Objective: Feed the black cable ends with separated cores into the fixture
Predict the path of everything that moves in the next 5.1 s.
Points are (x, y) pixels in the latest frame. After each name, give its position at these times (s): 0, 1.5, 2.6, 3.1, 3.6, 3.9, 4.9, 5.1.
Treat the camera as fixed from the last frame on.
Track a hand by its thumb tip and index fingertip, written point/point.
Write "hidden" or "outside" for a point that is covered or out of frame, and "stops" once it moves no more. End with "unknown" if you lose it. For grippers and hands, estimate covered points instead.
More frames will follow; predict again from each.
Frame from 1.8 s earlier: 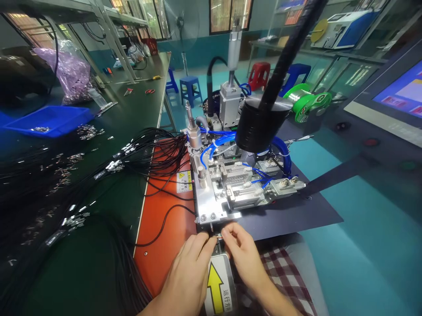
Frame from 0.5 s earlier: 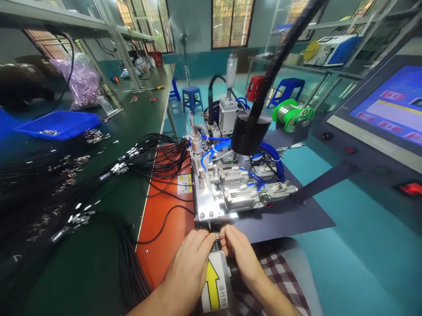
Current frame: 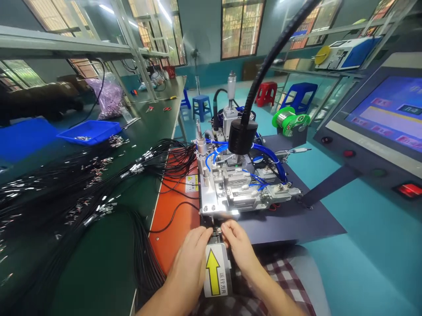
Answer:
black cable with separated cores: (215, 230) (195, 235) (195, 208) (179, 199) stops
black cable with separated cores: hidden hidden hidden (158, 285) (221, 248) (203, 260) (221, 242) (221, 241)
left hand: (200, 253)/(213, 233) (185, 262)/(188, 234) (187, 214)/(194, 201) (161, 279)/(160, 293) (185, 242)/(190, 250) (201, 266)/(203, 258) (229, 243)/(234, 244) (230, 243)/(231, 246)
right hand: (222, 223)/(226, 235) (221, 224)/(224, 235) (247, 245)/(248, 257) (250, 254)/(257, 276) (238, 260)/(239, 236) (213, 252)/(212, 254) (234, 235)/(236, 250) (232, 238)/(236, 251)

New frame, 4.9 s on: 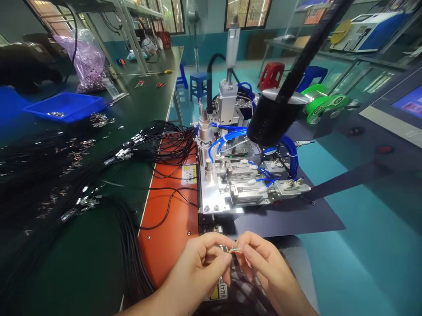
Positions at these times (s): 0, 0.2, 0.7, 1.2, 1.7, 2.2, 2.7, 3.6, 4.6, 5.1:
black cable with separated cores: (224, 250) (224, 249) (224, 246) (224, 247) (224, 251) (223, 254) (227, 256) (229, 257) (234, 272) (223, 250)
left hand: (235, 253)/(239, 252) (236, 253)/(236, 254) (235, 251)/(235, 247) (235, 251)/(235, 247) (232, 245)/(228, 253) (230, 247)/(226, 254) (231, 252)/(227, 258) (234, 253)/(226, 259) (240, 271)/(231, 273) (228, 248)/(222, 255)
right hand: (241, 244)/(242, 260) (239, 247)/(241, 260) (236, 252)/(240, 258) (237, 252)/(239, 258) (228, 258)/(233, 268) (226, 259)/(230, 271) (235, 251)/(237, 260) (240, 251)/(240, 262) (236, 257)/(242, 268) (227, 251)/(229, 256)

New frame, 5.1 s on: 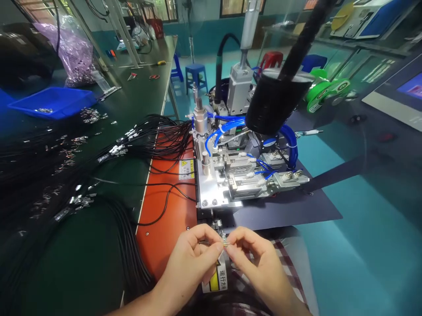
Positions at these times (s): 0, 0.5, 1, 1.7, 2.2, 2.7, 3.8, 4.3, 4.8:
black cable with separated cores: (222, 244) (223, 245) (223, 247) (223, 246) (224, 249) (215, 230) (218, 223) stops
left hand: (227, 242)/(220, 249) (227, 244)/(220, 252) (226, 249)/(221, 256) (224, 247)/(219, 253) (227, 251)/(221, 256) (209, 231)/(217, 235) (204, 229)/(217, 220) stops
right hand: (226, 245)/(228, 250) (228, 243)/(232, 255) (227, 243)/(230, 256) (226, 243)/(229, 253) (227, 245)/(235, 263) (229, 223)/(236, 237) (225, 219)/(227, 230) stops

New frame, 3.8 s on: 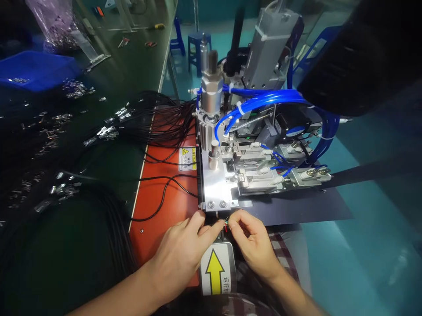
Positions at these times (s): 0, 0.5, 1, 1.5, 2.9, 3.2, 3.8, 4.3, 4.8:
right hand: (231, 220)/(233, 232) (231, 220)/(233, 233) (231, 220)/(233, 232) (231, 222)/(232, 234) (226, 230)/(226, 238) (231, 229)/(230, 237) (230, 223)/(231, 232) (226, 217)/(226, 222) (227, 217)/(227, 226)

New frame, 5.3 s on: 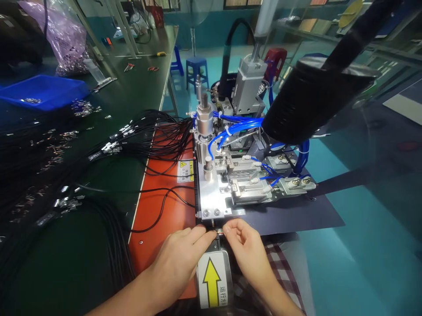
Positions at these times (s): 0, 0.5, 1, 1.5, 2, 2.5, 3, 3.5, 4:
black cable with separated cores: (218, 232) (218, 233) (218, 232) (216, 231) (217, 232) (206, 232) (186, 241) (171, 235) (173, 234)
left hand: (203, 242)/(216, 236) (203, 242)/(216, 237) (200, 243)/(214, 239) (202, 242)/(214, 239) (202, 242)/(213, 240) (179, 253)/(199, 238) (136, 257)/(159, 243) (203, 253)/(217, 234) (201, 251)/(217, 236)

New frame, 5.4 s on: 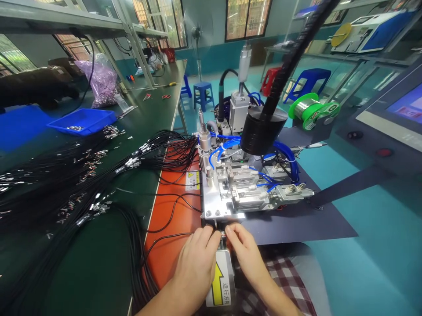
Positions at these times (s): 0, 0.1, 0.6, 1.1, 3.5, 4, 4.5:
black cable with separated cores: (181, 234) (181, 236) (197, 236) (197, 237) (177, 218) stops
black cable with separated cores: hidden hidden hidden hidden (207, 313) (227, 298) (225, 272)
left hand: (210, 249)/(222, 240) (208, 247)/(222, 239) (183, 256)/(193, 238) (178, 256)/(191, 237) (185, 310)/outside (217, 302)/(224, 299) (225, 281)/(230, 271)
right hand: (225, 227)/(227, 240) (225, 227)/(227, 240) (226, 228)/(228, 241) (243, 236)/(239, 247) unknown

